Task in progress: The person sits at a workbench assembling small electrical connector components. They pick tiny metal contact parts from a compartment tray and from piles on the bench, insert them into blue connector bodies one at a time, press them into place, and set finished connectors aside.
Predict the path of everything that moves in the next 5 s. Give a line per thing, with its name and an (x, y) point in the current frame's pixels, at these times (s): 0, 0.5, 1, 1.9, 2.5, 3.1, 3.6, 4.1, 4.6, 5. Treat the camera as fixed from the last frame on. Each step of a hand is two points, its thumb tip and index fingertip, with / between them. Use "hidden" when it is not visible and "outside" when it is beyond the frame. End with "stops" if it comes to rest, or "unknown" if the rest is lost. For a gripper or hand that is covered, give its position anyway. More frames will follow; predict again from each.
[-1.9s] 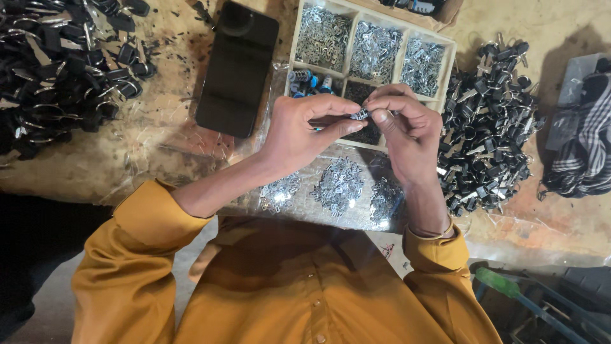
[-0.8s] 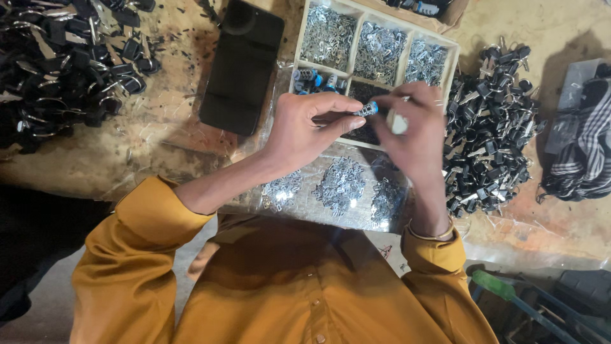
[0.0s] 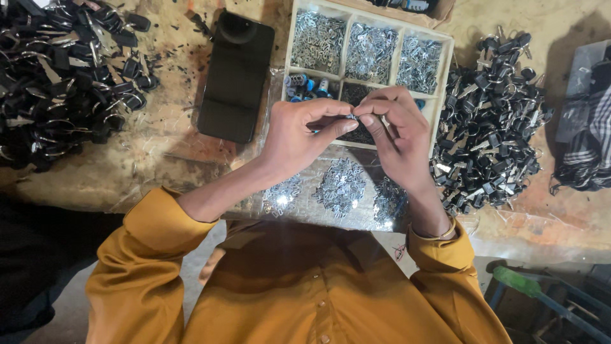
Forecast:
right hand: (361, 118)/(359, 110) (366, 117)/(371, 103) (372, 112)/(373, 105) (363, 118)/(363, 111) (362, 121)/(359, 109) (364, 116)/(358, 110) (364, 115)/(361, 103) (372, 107)/(378, 105) (364, 113)/(366, 109) (364, 112)/(364, 109)

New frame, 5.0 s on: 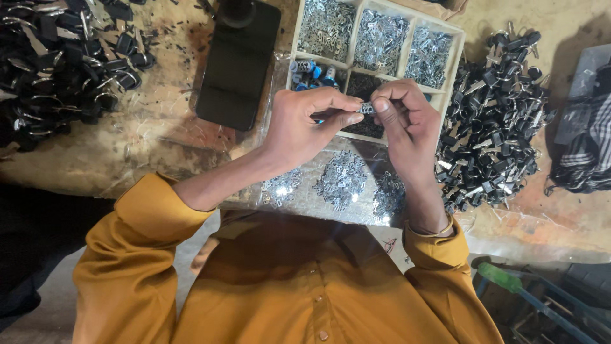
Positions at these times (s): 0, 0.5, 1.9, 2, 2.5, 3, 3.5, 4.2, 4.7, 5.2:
small slotted connector body with blue cap: (366, 108) (365, 104) (324, 224) (324, 223) (319, 224) (310, 224) (278, 220) (312, 225) (318, 227) (325, 227)
left hand: (356, 115)/(356, 107) (352, 110)/(354, 102) (316, 231)/(316, 218) (317, 231)/(317, 219) (312, 232)/(312, 220) (297, 232)/(301, 222) (270, 231)/(268, 219) (302, 235)/(303, 221) (311, 236)/(311, 224) (313, 235)/(317, 226)
right hand: (378, 102)/(377, 99) (406, 110)/(404, 95) (359, 238)/(364, 232) (360, 239)/(363, 234) (331, 230)/(339, 224) (318, 231)/(319, 225) (290, 233)/(298, 207) (333, 228)/(338, 224) (328, 233)/(343, 224) (364, 220)/(370, 211)

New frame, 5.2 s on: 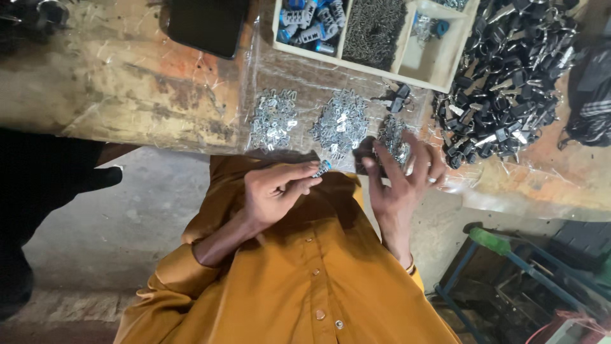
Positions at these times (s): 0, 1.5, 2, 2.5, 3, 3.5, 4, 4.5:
small slotted connector body with blue cap: (322, 168) (314, 164) (297, 163) (267, 158) (283, 164) (297, 164) (266, 160) (284, 161)
left hand: (309, 178)/(313, 167) (302, 174)/(305, 160) (286, 174)/(288, 162) (257, 171)/(255, 159) (275, 174)/(274, 163) (288, 175)/(287, 163) (257, 173)/(256, 162) (275, 174)/(274, 162)
right hand: (366, 162)/(374, 150) (325, 173)/(335, 165) (305, 172)/(305, 162) (285, 169)/(291, 147) (309, 170)/(314, 165) (305, 177)/(329, 159) (285, 171)/(287, 146) (305, 176)/(310, 162)

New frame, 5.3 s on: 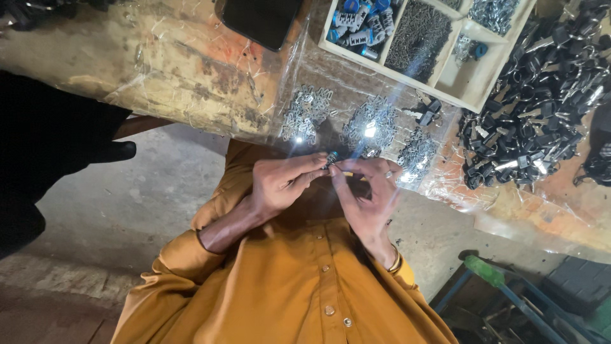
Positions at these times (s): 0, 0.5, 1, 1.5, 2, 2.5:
small slotted connector body with blue cap: (329, 161) (315, 155) (323, 159) (328, 161) (345, 184) (354, 179)
left hand: (318, 170)/(320, 158) (302, 164)/(306, 154) (310, 167)/(313, 155) (315, 174)/(321, 165) (341, 190)/(341, 177) (350, 183)/(327, 176)
right hand: (334, 172)/(345, 166) (332, 172)/(334, 162) (339, 175)/(342, 169) (333, 174)/(344, 165) (350, 194)/(353, 176) (367, 192)/(365, 170)

